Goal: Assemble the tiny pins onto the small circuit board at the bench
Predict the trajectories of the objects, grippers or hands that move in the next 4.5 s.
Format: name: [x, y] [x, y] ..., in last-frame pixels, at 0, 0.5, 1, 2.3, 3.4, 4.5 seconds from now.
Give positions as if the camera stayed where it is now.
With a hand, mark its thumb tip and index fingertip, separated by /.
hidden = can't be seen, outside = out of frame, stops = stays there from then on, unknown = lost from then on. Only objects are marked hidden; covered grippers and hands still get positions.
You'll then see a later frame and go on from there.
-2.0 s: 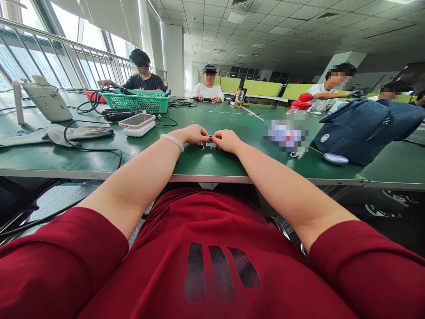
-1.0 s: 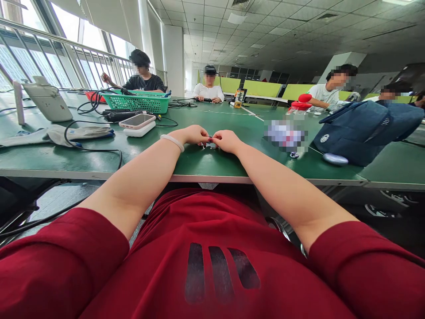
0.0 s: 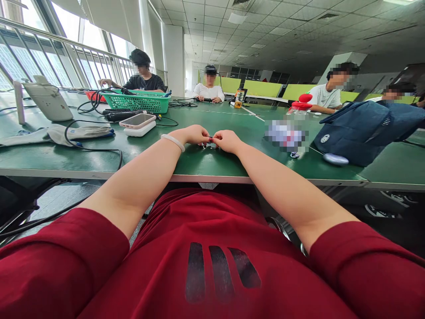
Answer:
left hand: [211, 142]/[208, 145] [211, 142]/[208, 145] [211, 142]/[208, 145] [213, 140]/[208, 143] [210, 138]/[205, 142] [205, 136]/[207, 134]

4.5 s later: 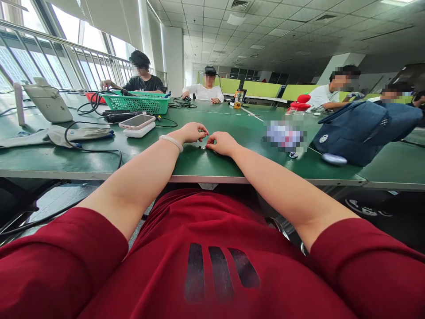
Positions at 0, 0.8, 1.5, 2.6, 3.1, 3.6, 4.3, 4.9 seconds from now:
left hand: [204, 137]/[206, 135] [201, 138]/[205, 136] [203, 142]/[205, 139] [204, 146]/[206, 141] [208, 145]/[209, 141] [208, 146]/[208, 140] [201, 145]/[204, 139] [207, 143]/[208, 138]
right hand: [206, 146]/[207, 147] [204, 146]/[203, 146] [206, 146]/[207, 147] [209, 139]/[208, 142] [208, 138]/[208, 141] [209, 137]/[210, 140] [201, 147]/[199, 148] [210, 135]/[209, 136]

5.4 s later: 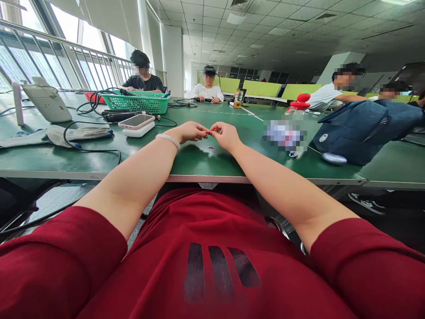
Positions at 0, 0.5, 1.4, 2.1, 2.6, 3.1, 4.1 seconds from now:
right hand: [209, 132]/[210, 134] [211, 131]/[210, 133] [210, 139]/[210, 140] [211, 143]/[211, 146] [212, 146]/[212, 146] [213, 147]/[214, 148] [211, 143]/[212, 145]

